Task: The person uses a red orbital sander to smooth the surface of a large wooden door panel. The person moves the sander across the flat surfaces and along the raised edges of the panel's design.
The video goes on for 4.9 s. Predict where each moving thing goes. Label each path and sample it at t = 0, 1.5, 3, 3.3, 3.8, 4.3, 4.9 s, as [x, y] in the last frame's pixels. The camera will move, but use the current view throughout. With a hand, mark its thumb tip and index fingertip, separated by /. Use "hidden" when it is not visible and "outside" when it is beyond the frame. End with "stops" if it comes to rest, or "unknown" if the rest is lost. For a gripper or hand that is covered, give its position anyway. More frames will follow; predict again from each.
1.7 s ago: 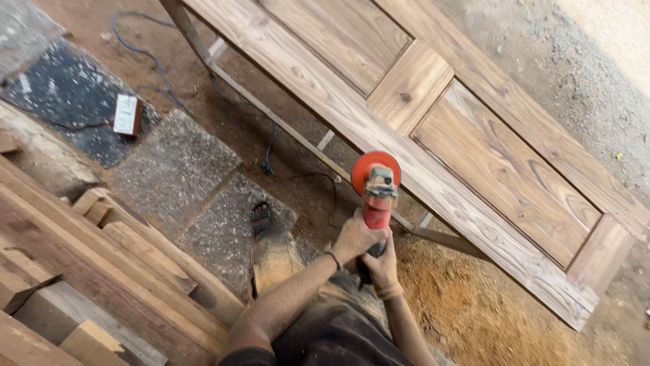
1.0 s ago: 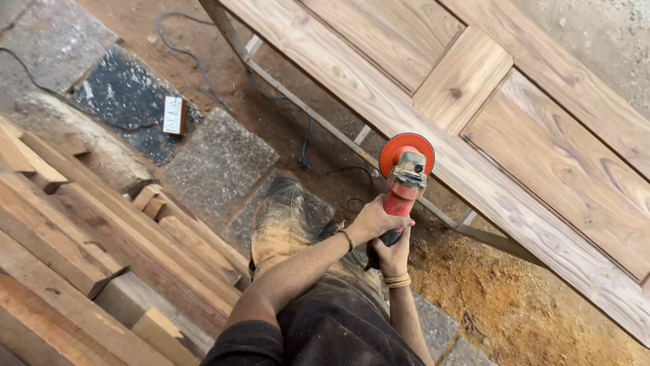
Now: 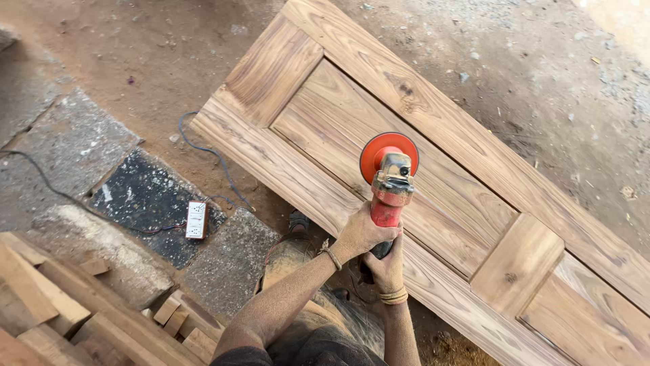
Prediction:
red sander with orange disc: [391, 192] [251, 97] [236, 103] [245, 112] [265, 129] [291, 155] [327, 193]
left hand: [399, 228]/[384, 206] [264, 118]/[255, 117] [248, 124]/[240, 125] [254, 133]/[247, 135] [271, 155]/[265, 150] [294, 183]/[289, 168] [327, 228]/[318, 211]
right hand: [363, 249]/[388, 220] [235, 138]/[259, 114] [221, 143]/[249, 120] [226, 152]/[255, 127] [240, 168]/[275, 147] [262, 196]/[300, 177] [295, 232]/[331, 216]

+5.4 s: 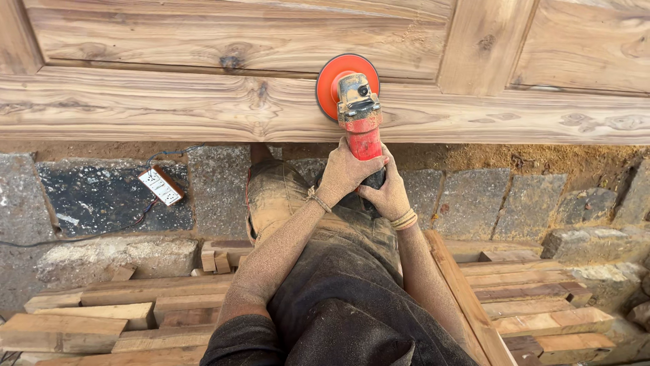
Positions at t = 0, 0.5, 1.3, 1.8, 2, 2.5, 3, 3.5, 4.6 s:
red sander with orange disc: [360, 119] [409, 114] [420, 109] [420, 114] [414, 113] [375, 117] [396, 111] [331, 110] [198, 80]
left hand: [386, 163]/[356, 141] [426, 160]/[396, 137] [430, 153]/[400, 134] [427, 160]/[401, 139] [423, 158]/[393, 139] [392, 159]/[364, 139] [406, 157]/[373, 134] [352, 153]/[321, 136] [234, 115]/[215, 103]
right hand: [355, 187]/[380, 142] [389, 179]/[420, 139] [394, 172]/[420, 139] [395, 175]/[421, 143] [388, 173]/[415, 141] [360, 182]/[383, 145] [369, 172]/[391, 146] [319, 177]/[337, 146] [222, 155]/[229, 115]

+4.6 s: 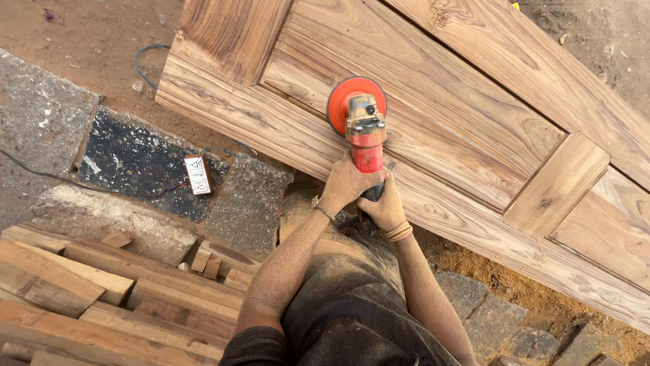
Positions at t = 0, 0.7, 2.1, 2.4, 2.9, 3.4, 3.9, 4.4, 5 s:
red sander with orange disc: [366, 135] [336, 120] [509, 214] [447, 195] [509, 211] [510, 210] [493, 205] [471, 177] [306, 86]
left hand: [387, 174]/[363, 153] [363, 157]/[339, 136] [502, 252]/[479, 226] [459, 236]/[441, 209] [499, 247]/[476, 221] [501, 250]/[475, 222] [491, 243]/[468, 218] [467, 218]/[441, 194] [333, 123]/[308, 114]
right hand: [356, 197]/[373, 168] [333, 183]/[354, 154] [465, 249]/[481, 240] [421, 244]/[442, 227] [470, 246]/[486, 236] [471, 248]/[486, 237] [457, 243]/[473, 233] [430, 222]/[447, 209] [308, 151]/[327, 126]

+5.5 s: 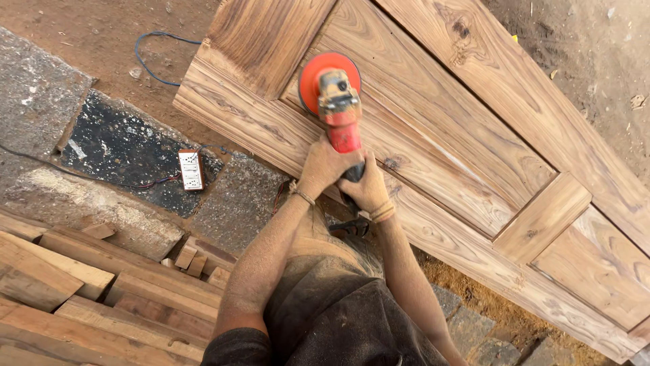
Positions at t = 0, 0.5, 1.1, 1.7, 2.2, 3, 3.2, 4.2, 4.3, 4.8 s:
red sander with orange disc: [340, 113] [376, 139] [481, 211] [533, 244] [406, 159] [357, 118] [358, 99] [528, 222] [542, 233] [527, 219]
left hand: [365, 155]/[338, 140] [400, 180]/[374, 162] [485, 252]/[460, 224] [520, 278]/[499, 251] [428, 199]/[405, 173] [383, 156]/[354, 138] [384, 141]/[354, 127] [526, 263]/[501, 235] [538, 273]/[514, 247] [520, 256]/[496, 228]
right hand: [336, 180]/[355, 152] [367, 202]/[389, 176] [453, 258]/[472, 244] [491, 270]/[503, 261] [393, 213]/[411, 193] [357, 181]/[374, 153] [357, 169]/[374, 145] [492, 262]/[513, 246] [499, 269]/[511, 261] [485, 256]/[500, 244]

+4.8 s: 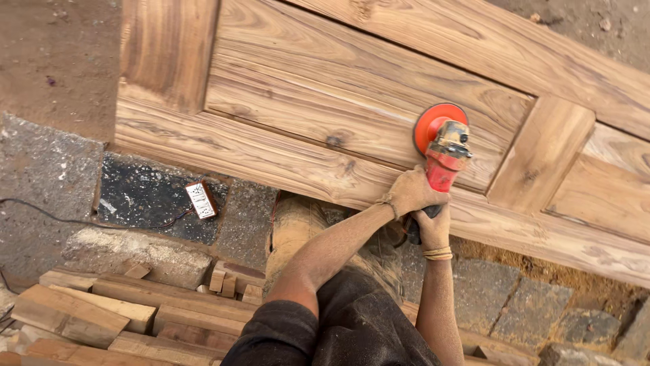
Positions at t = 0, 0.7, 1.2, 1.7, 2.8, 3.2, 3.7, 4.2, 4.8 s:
red sander with orange disc: [446, 159] [269, 61] [272, 54] [270, 92] [244, 120] [241, 29] [262, 39] [270, 39] [252, 37]
left hand: [447, 198]/[425, 177] [302, 94]/[284, 96] [302, 86]/[282, 85] [300, 115]/[280, 113] [272, 136]/[256, 134] [278, 63]/[261, 67] [294, 78]/[278, 76] [305, 77]/[290, 77] [286, 75]/[276, 73]
right hand: [413, 206]/[429, 192] [278, 131]/[296, 80] [283, 121]/[300, 78] [280, 150]/[290, 102] [267, 170]/[274, 123] [260, 103]/[271, 58] [266, 113]/[280, 64] [268, 111]/[281, 67] [261, 111]/[273, 64]

